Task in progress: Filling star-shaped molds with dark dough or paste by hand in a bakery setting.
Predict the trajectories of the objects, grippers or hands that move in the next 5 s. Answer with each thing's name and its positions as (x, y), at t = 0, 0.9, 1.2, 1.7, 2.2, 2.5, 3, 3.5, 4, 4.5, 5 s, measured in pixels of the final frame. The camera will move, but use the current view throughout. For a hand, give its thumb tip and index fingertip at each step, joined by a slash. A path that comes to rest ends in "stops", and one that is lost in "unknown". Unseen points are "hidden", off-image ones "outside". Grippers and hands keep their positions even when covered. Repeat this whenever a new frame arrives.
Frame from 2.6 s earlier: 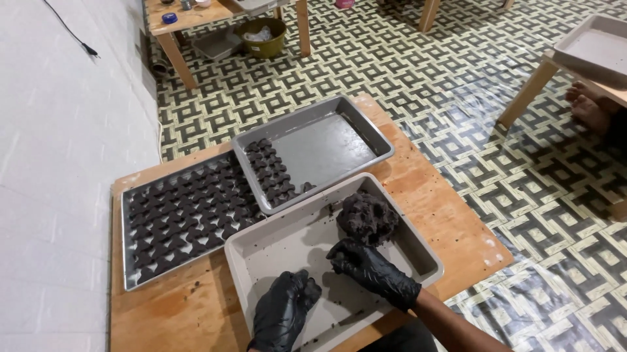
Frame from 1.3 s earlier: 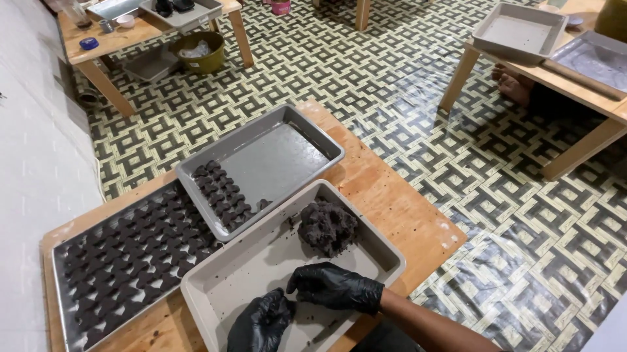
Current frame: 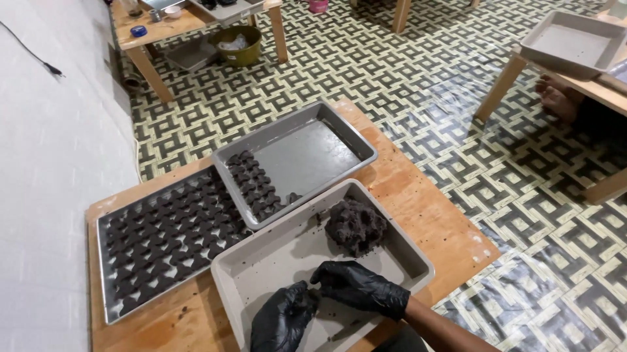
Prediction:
small metal star cutter: (313, 294) hidden hidden (311, 293) (307, 297) stops
dark dough piece shaped into a star: (315, 290) hidden hidden (310, 291) (307, 296) stops
left hand: (292, 289)/(302, 285) (312, 305)/(301, 286) (311, 306)/(302, 289) (311, 301)/(307, 288) (307, 302)/(300, 295) (304, 302)/(299, 298) (307, 302)/(298, 300) (308, 301)/(300, 298) (305, 300)/(298, 295) (304, 302)/(299, 306) (305, 303)/(299, 304)
right hand: (318, 287)/(314, 283) (302, 292)/(305, 291) (308, 293)/(306, 291) (310, 286)/(307, 278) (321, 301)/(307, 282) (317, 315)/(306, 291) (327, 312)/(315, 300) (301, 291)/(294, 273) (297, 291)/(291, 277) (318, 301)/(299, 270) (313, 297)/(294, 283)

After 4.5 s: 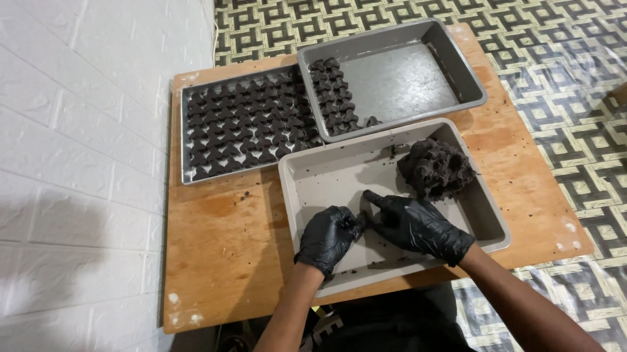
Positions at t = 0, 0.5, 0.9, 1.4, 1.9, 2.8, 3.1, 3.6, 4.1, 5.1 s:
left hand: (361, 224)/(354, 225) (360, 225)/(354, 224) (361, 222)/(355, 224) (360, 226)/(356, 205) (367, 228)/(362, 213) (376, 251)/(364, 205) (383, 258)/(367, 205) (365, 231)/(361, 212) (356, 227)/(352, 210) (363, 224)/(360, 217)
right hand: (377, 227)/(365, 193) (373, 221)/(357, 203) (387, 233)/(380, 213) (387, 240)/(371, 208) (378, 241)/(373, 231) (390, 231)/(380, 209) (391, 219)/(380, 202) (376, 221)/(369, 201) (367, 218)/(366, 201) (376, 243)/(375, 218)

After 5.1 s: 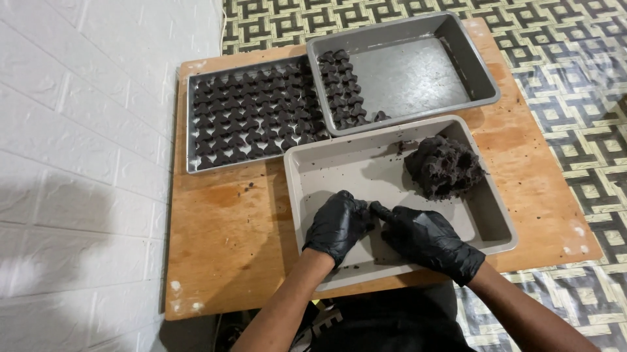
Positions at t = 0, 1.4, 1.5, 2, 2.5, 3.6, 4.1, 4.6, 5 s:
left hand: (368, 220)/(365, 213) (366, 221)/(362, 200) (368, 223)/(363, 202) (367, 223)/(354, 185) (369, 223)/(357, 185) (369, 224)/(362, 190) (370, 224)/(367, 203) stops
right hand: (380, 240)/(380, 214) (386, 236)/(372, 219) (387, 236)/(372, 220) (381, 231)/(367, 212) (387, 234)/(373, 215) (397, 234)/(383, 214) (391, 232)/(390, 224) (392, 228)/(382, 215) (399, 228)/(385, 210)

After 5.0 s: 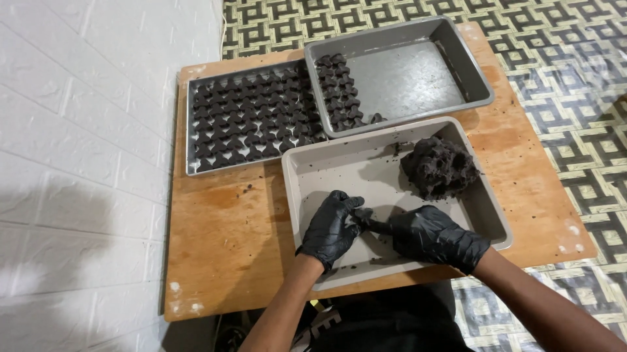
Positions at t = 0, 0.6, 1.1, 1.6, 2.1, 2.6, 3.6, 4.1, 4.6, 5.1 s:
small metal star cutter: (361, 218) (368, 215) (365, 218) (365, 212) (365, 214) (365, 211) (365, 214) (321, 188) (318, 192) (326, 198)
left hand: (361, 226)/(362, 201) (368, 228)/(358, 204) (368, 216)/(360, 203) (364, 222)/(359, 208) (362, 217)/(358, 218) (371, 225)/(358, 200) (376, 224)/(362, 199) (328, 195)/(315, 178) (322, 199)/(313, 183) (330, 206)/(320, 187)
right hand: (395, 229)/(381, 212) (379, 216)/(372, 198) (380, 207)/(381, 213) (372, 208)/(361, 212) (371, 213)/(367, 223) (364, 217)/(361, 198) (381, 209)/(369, 191) (383, 212)/(365, 197) (368, 203)/(347, 200) (374, 215)/(350, 214)

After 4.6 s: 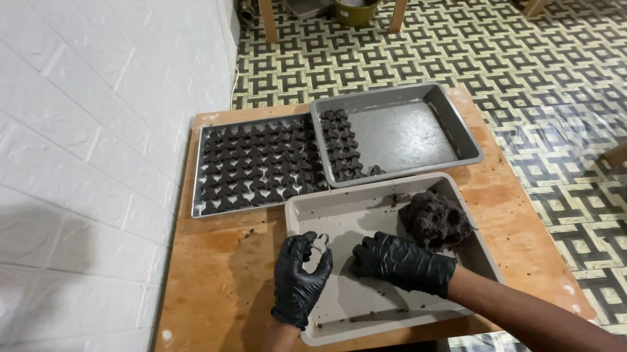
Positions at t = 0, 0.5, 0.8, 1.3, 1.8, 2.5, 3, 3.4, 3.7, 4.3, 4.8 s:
small metal star cutter: (320, 242) (327, 248) (328, 249) (335, 257) (334, 257) (344, 263) (360, 269) (361, 266) stops
dark dough piece shaped into a star: (355, 267) (355, 265) (355, 255) (379, 151) (361, 166) (370, 162) stops
small ball of dark dough: hidden hidden hidden (398, 247) (398, 247) (398, 247) (392, 249) (387, 251) (381, 257) (366, 261) (362, 263)
left hand: (324, 250)/(316, 234) (331, 256)/(322, 237) (334, 257)/(322, 238) (339, 265)/(330, 244) (337, 261)/(329, 243) (345, 273)/(337, 252) (363, 277)/(353, 260) (365, 276)/(357, 257) (366, 276)/(356, 254) (366, 274)/(356, 257) (364, 272)/(357, 260)
right hand: (368, 255)/(348, 251) (374, 267)/(351, 265) (360, 264)/(351, 262) (382, 161)/(374, 150) (373, 162)/(362, 162) (393, 207)/(371, 191) (394, 257)/(385, 243) (374, 263)/(373, 242) (372, 261)/(367, 246) (366, 273)/(361, 256) (396, 272)/(388, 252)

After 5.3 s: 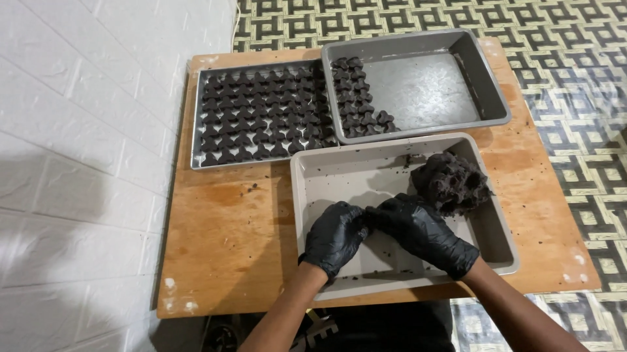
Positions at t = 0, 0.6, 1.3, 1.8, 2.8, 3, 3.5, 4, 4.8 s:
small metal star cutter: (365, 224) (361, 228) (361, 228) (355, 235) (365, 230) (365, 229) stops
small ball of dark dough: (368, 218) (364, 225) (365, 226) (360, 231) (368, 228) (368, 227) stops
left hand: (370, 230)/(362, 216) (363, 248)/(359, 215) (366, 248)/(363, 227) (357, 240)/(355, 229) (367, 235)/(363, 224) (365, 234)/(364, 226) (360, 231)/(360, 232) stops
right hand: (373, 226)/(367, 220) (372, 226)/(372, 230) (375, 226)/(373, 229) (371, 231)/(357, 223) (366, 229)/(368, 221) (369, 227)/(369, 219) (375, 229)/(368, 227) (383, 235)/(386, 240) (376, 236)/(369, 225)

